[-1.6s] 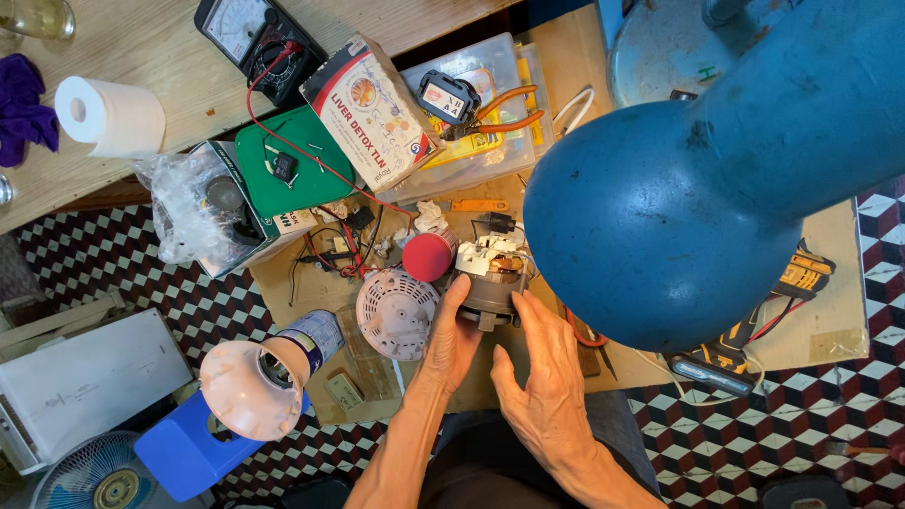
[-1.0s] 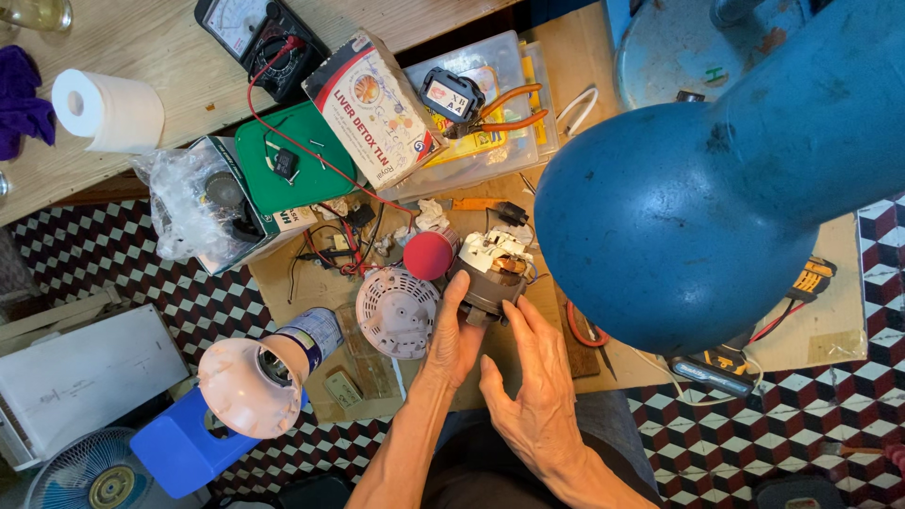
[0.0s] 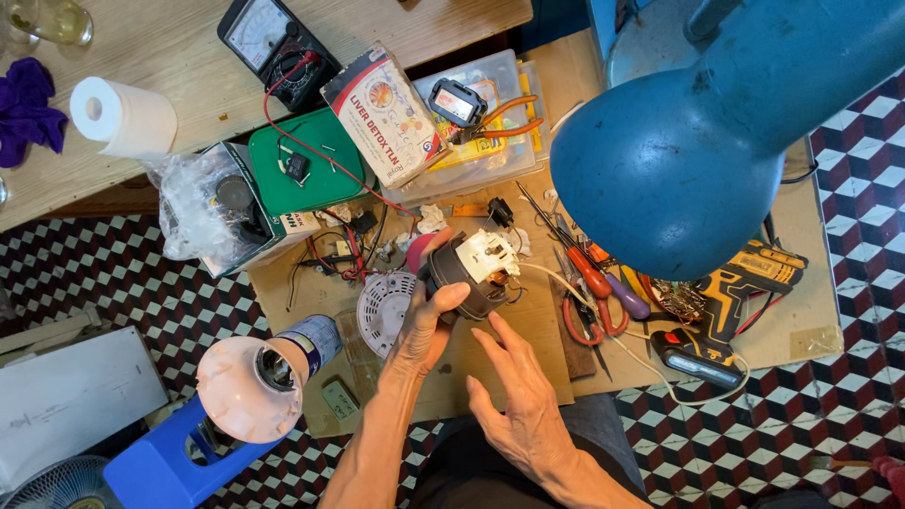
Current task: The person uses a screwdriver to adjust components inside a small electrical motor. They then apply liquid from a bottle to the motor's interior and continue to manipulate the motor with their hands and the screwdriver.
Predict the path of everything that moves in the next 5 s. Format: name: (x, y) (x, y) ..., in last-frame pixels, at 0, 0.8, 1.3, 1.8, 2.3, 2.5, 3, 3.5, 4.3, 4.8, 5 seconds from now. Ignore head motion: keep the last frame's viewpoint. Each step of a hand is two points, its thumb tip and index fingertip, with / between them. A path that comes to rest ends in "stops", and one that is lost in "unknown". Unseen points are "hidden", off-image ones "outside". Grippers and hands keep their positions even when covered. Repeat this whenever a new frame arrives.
small dark electric motor with white end: (471, 273) (479, 286) (479, 290) (485, 284) (487, 278) (491, 276) (507, 278) (494, 274) (491, 272) (492, 273) (494, 264)
left hand: (457, 290)/(446, 233) (465, 300)/(454, 246) (453, 295)/(461, 246) (458, 283)/(469, 249) (467, 278)/(465, 245) (472, 278)/(468, 247) (501, 290)/(479, 247) (449, 285)/(457, 254) (451, 297)/(454, 258) (446, 284)/(451, 254) (440, 267)/(452, 243)
right hand: (473, 385)/(480, 329) (469, 397)/(475, 344) (463, 403)/(469, 351) (553, 339)/(546, 335) (547, 292)/(546, 272) (543, 289)/(545, 261) (524, 284)/(544, 246) (505, 284)/(534, 238) (492, 281)/(527, 235) (493, 279)/(523, 234) (494, 271)/(529, 226)

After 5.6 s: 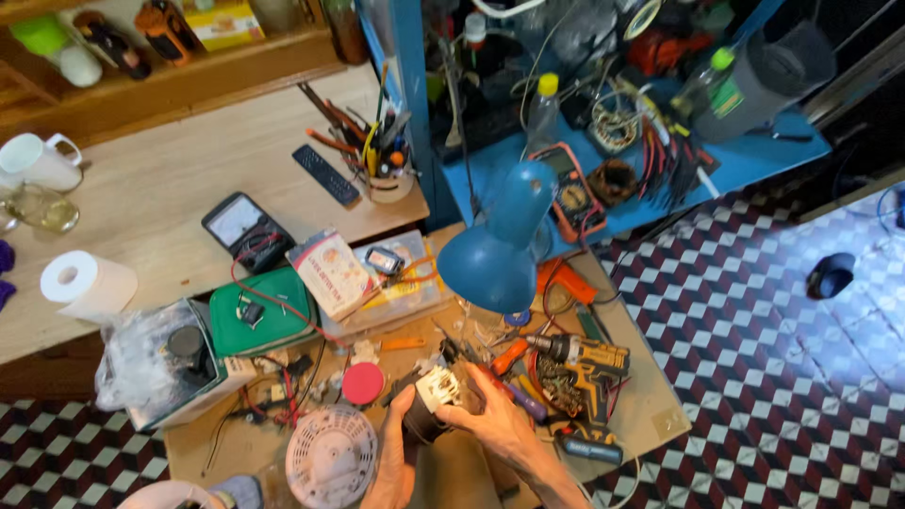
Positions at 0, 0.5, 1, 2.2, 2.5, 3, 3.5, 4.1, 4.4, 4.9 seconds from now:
small dark electric motor with white end: (430, 400) (450, 425) (447, 372) (424, 405) (414, 396) (405, 379) (409, 371) stops
clear oil bottle with green cap: (701, 88) (701, 88) (701, 88) (671, 278) (538, 414) (495, 355) (480, 344) (475, 341) (474, 339) (469, 336)
left hand: (400, 397)/(416, 386) (427, 385)/(440, 379) (465, 342)/(472, 343) (402, 407)/(410, 395) (390, 391)/(403, 383) (382, 364)/(398, 365) (389, 354)/(404, 360) (393, 351)/(402, 360) stops
right hand: (448, 412)/(470, 369) (623, 188)/(607, 194) (682, 125)/(693, 121) (704, 312)/(702, 303) (536, 423)/(533, 411) (496, 387)/(492, 354) (495, 373)/(487, 356) (494, 369)/(486, 341) (494, 365)/(486, 338) (496, 361)/(485, 336)

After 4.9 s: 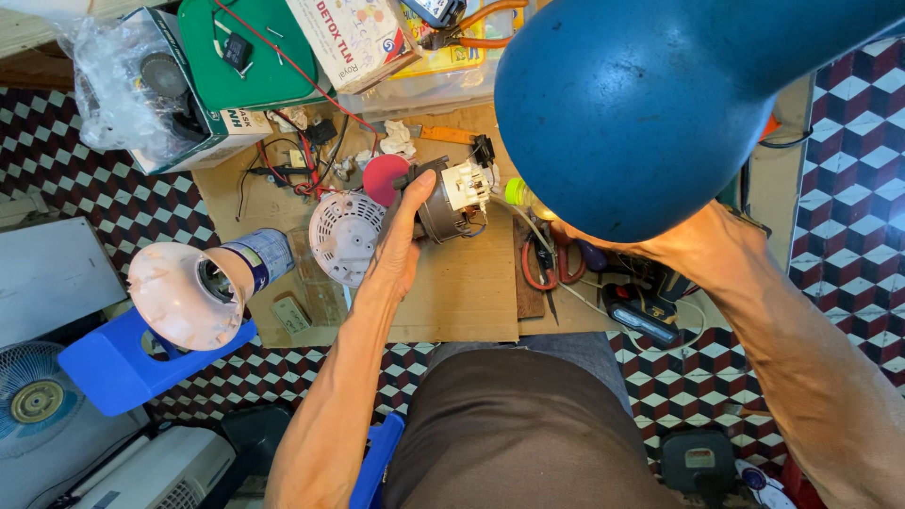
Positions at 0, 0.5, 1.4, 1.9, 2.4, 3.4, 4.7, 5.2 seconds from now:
clear oil bottle with green cap: (533, 201) (527, 202) (517, 199) (512, 199) hidden hidden hidden hidden
left hand: (424, 180)/(436, 170) (425, 180)/(436, 172) (427, 180)/(430, 170) (426, 180)/(432, 169) (428, 180)/(432, 171) (427, 181)/(428, 172) (424, 181)/(427, 173) (411, 190)/(420, 181)
right hand: (566, 228)/(560, 181) (567, 228)/(559, 179) (567, 220)/(557, 163) (567, 220)/(559, 169) (567, 224)/(560, 179) (564, 225)/(561, 191) (563, 227)/(563, 207) (570, 235)/(573, 221)

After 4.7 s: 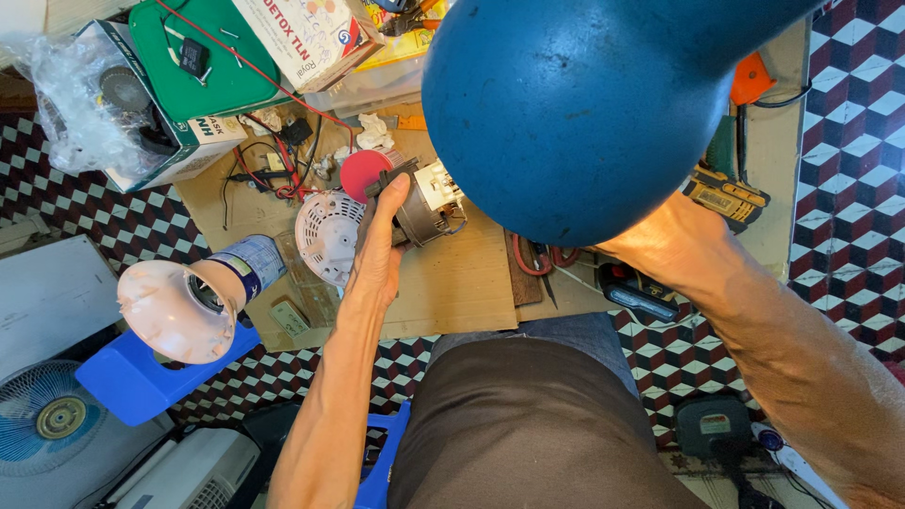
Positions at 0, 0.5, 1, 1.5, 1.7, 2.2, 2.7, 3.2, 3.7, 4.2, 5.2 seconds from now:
small dark electric motor with white end: (420, 201) (418, 205) (408, 210) (407, 210) (410, 210) (413, 209) (395, 206) (399, 218) (391, 230) (384, 215) (394, 214)
clear oil bottle with green cap: hidden hidden hidden hidden hidden hidden (535, 250) (477, 271) (478, 293) (525, 292) (509, 289)
left hand: (395, 184)/(404, 171) (385, 193)/(398, 180) (369, 198)/(397, 176) (373, 197)/(399, 177) (377, 197)/(398, 178) (380, 200)/(399, 185) (358, 214)/(401, 196) (375, 239)/(403, 212) (353, 247)/(397, 214) (335, 227)/(397, 197) (357, 222)/(404, 200)
right hand: (541, 220)/(541, 198) (549, 229)/(552, 213) (530, 245)/(537, 238) (535, 252)/(538, 218) (536, 250)/(540, 214) (536, 246)/(537, 209) (526, 282)/(535, 218) (470, 293)/(467, 240) (468, 315)/(466, 256) (513, 314)/(523, 259) (496, 313)/(505, 255)

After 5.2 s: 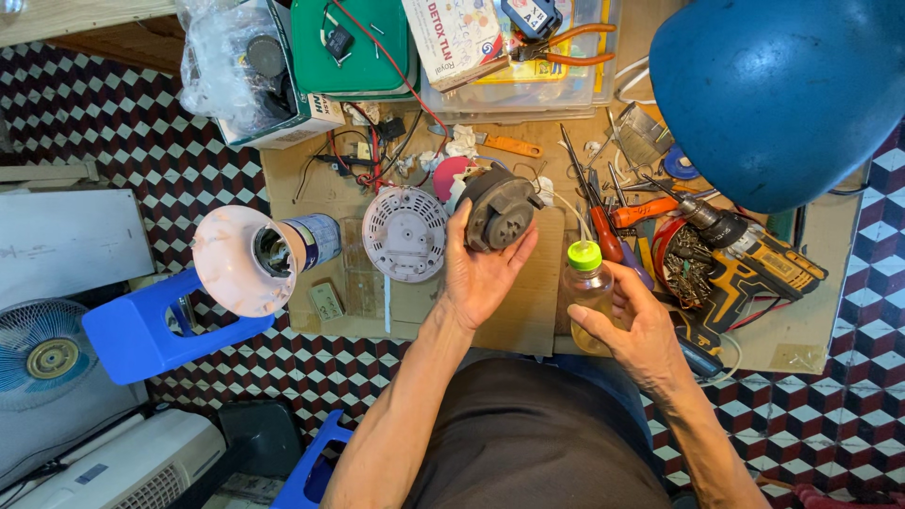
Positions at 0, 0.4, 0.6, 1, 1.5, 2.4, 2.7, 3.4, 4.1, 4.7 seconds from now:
small dark electric motor with white end: (495, 206) (504, 216) (510, 221) (506, 225) (497, 230) (480, 235) (499, 237) (500, 238) (584, 186) hidden
clear oil bottle with green cap: (590, 296) (585, 296) (583, 293) (582, 290) (583, 281) (581, 246) (752, 258) (820, 199) (834, 202) (834, 190)
left hand: (465, 204)/(503, 198) (494, 231)/(500, 214) (509, 241)/(504, 211) (518, 252)/(496, 210) (519, 260)/(473, 219) (507, 263)/(451, 219) (524, 265)/(469, 220) (529, 268)/(473, 216) (525, 228)/(497, 193) (670, 165)/(612, 98)
right hand: (576, 314)/(589, 266) (573, 314)/(587, 266) (574, 314)/(588, 266) (576, 314)/(589, 265) (576, 303)/(595, 263) (563, 260)/(597, 218) (709, 267)/(767, 237) (788, 205)/(827, 191) (779, 200)/(829, 175) (781, 218)/(889, 191)

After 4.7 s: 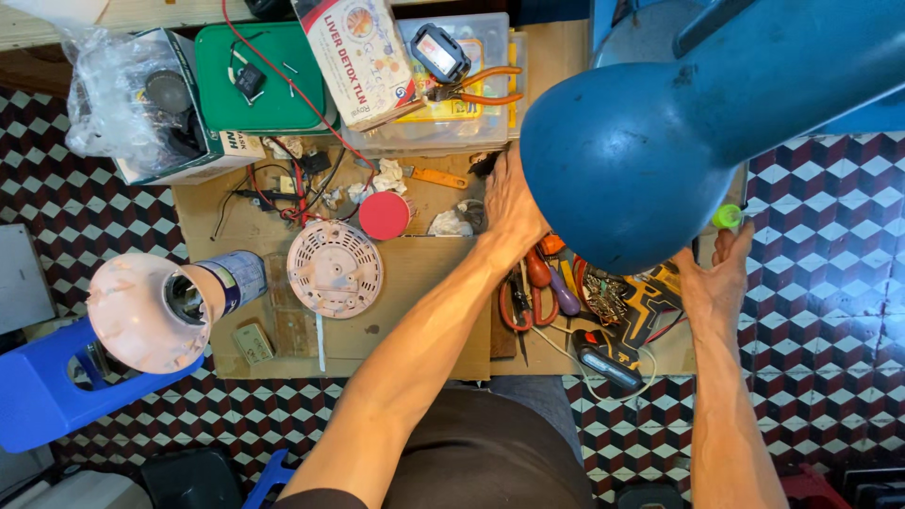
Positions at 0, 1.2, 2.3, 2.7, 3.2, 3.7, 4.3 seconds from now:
small dark electric motor with white end: hidden (454, 259) (434, 274) (434, 277) (453, 289) stops
clear oil bottle with green cap: (711, 219) (668, 239) stops
left hand: (577, 199)/(523, 137) (483, 289)/(433, 225) (393, 257)/(422, 251) (413, 274)/(419, 247) (465, 305)/(432, 251) (462, 308)/(432, 259) (466, 303)/(434, 261)
right hand: (673, 243)/(753, 219) (533, 300)/(557, 262) (455, 330)/(494, 258) (445, 320)/(485, 255) (448, 330)/(467, 258) (446, 337)/(475, 258) (443, 335)/(464, 269)

